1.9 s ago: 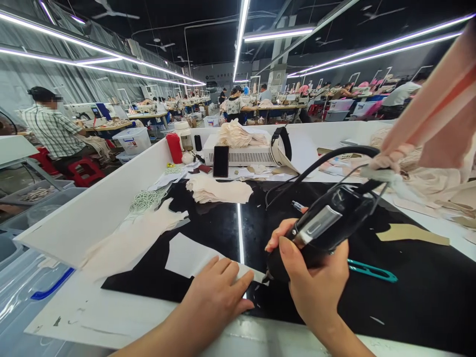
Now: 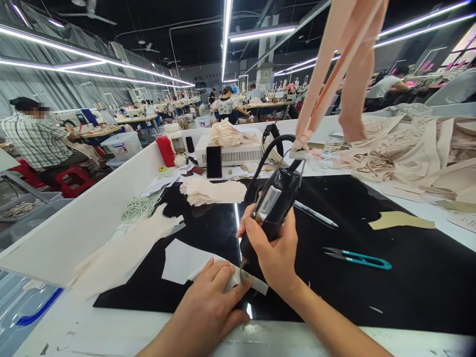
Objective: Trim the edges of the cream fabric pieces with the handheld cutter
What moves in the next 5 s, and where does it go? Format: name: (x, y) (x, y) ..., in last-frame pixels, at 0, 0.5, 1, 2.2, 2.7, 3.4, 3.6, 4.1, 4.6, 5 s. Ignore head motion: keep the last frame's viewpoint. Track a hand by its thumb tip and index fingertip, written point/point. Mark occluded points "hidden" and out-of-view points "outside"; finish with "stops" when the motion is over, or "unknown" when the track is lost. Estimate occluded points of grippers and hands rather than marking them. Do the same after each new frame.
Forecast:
black handheld electric cutter: (271, 208) (265, 204) (275, 214) (268, 208) (265, 209) (294, 219) (286, 223) (283, 227) (283, 231) (284, 231)
cream fabric piece: (205, 264) (204, 264) (207, 267) (207, 266) (206, 265) (216, 267) (215, 268) (214, 269) (211, 272) (196, 287)
left hand: (243, 316)/(254, 282) (248, 317)/(254, 283) (236, 310)/(242, 285) (240, 330)/(241, 289) (239, 328)/(241, 288) (205, 278)/(218, 269) (208, 280)/(218, 270) (210, 288)/(215, 274) (208, 289)/(209, 275) (235, 313)/(244, 315)
right hand: (243, 215)/(258, 212) (239, 213)/(253, 213) (241, 225)/(261, 218) (236, 220)/(257, 212) (234, 220)/(252, 212) (256, 233)/(271, 222) (249, 237)/(263, 226) (244, 241)/(260, 230) (243, 246)/(261, 232) (244, 247)/(262, 235)

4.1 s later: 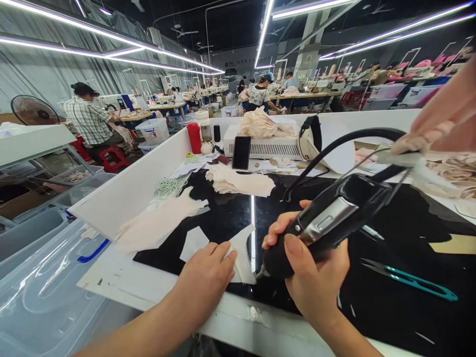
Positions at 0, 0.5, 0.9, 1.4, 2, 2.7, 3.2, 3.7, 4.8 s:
black handheld electric cutter: (327, 222) (326, 226) (328, 226) (329, 228) (331, 219) (313, 212) (308, 214) (331, 231) (336, 235)
cream fabric piece: (232, 253) (229, 255) (217, 264) (218, 257) (218, 257) (224, 257) (222, 265) (240, 298) (238, 298)
left hand: (227, 269)/(233, 258) (225, 269)/(227, 257) (254, 295)/(261, 299) (244, 287)/(256, 283) (240, 285)/(256, 283) (241, 290)/(255, 281) (252, 313)/(258, 290) (243, 285)/(249, 285) (236, 285)/(241, 276)
right hand: (278, 229)/(297, 222) (275, 234)/(298, 224) (278, 234)/(299, 227) (278, 235)/(302, 218) (283, 224)/(305, 203) (272, 217)/(292, 201) (270, 220)/(287, 207) (283, 239)/(304, 216) (271, 243)/(305, 224)

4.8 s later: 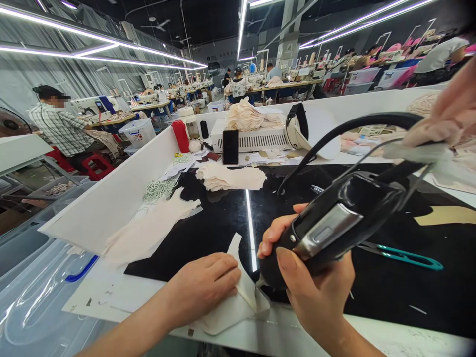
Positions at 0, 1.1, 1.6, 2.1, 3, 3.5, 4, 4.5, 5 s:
black handheld electric cutter: (331, 226) (316, 216) (309, 211) (321, 216) (314, 206) (303, 200) (297, 190) (322, 169) (346, 171)
cream fabric piece: (239, 297) (242, 291) (243, 291) (235, 300) (236, 308) (236, 308) (240, 309) (235, 306) (239, 286)
left hand: (237, 285)/(241, 275) (247, 315)/(255, 287) (252, 322)/(255, 289) (238, 274)/(243, 270) (237, 297)/(245, 281) (239, 298)/(245, 281) (237, 295)/(245, 278) (247, 280)/(251, 276) (243, 266)/(240, 275)
right hand: (266, 240)/(299, 217) (262, 224)/(286, 212) (258, 221)/(279, 208) (264, 227)/(287, 205) (257, 220)/(279, 198) (250, 211)/(271, 192) (248, 204)/(268, 195) (284, 197)/(300, 178) (342, 237)/(339, 215)

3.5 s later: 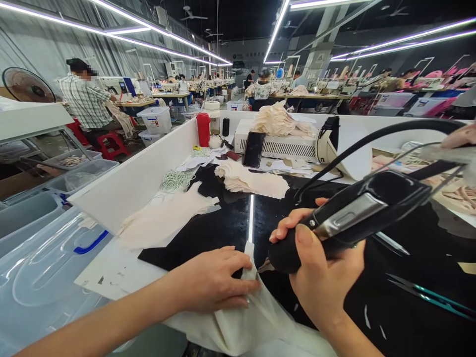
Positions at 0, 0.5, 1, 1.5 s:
black handheld electric cutter: (348, 219) (341, 207) (368, 189) (382, 195)
cream fabric piece: (247, 315) (251, 317) (246, 314) (251, 293)
left hand: (251, 305)/(257, 289) (249, 303)/(257, 286) (261, 289)/(265, 286) (256, 273)/(253, 282)
right hand: (293, 220)/(318, 205) (291, 212)/(313, 207) (327, 212)/(344, 195) (367, 264)/(362, 239)

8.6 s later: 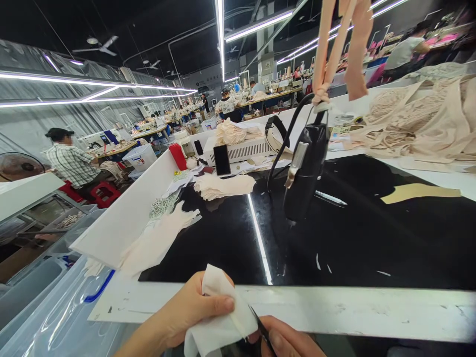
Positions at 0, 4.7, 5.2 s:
cream fabric piece: (222, 317) (230, 283) (236, 274)
left hand: (237, 304)/(227, 296) (247, 293)/(239, 290) (238, 277)/(235, 272)

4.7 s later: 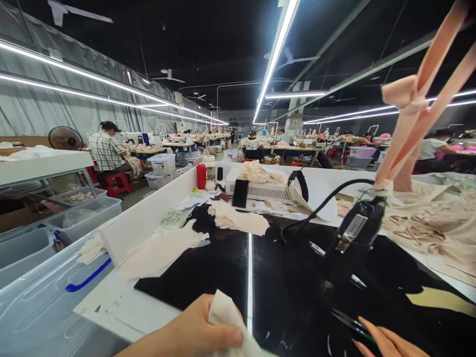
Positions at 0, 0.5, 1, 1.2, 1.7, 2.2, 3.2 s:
cream fabric piece: (232, 325) (239, 318) (223, 303) (227, 284) (246, 201) (239, 220) (243, 219)
left hand: (250, 345)/(236, 339) (244, 322)/(234, 315) (230, 292)/(224, 301) (227, 270)/(219, 273) (231, 195)/(228, 196) (225, 218)/(226, 216) (188, 234)/(186, 229)

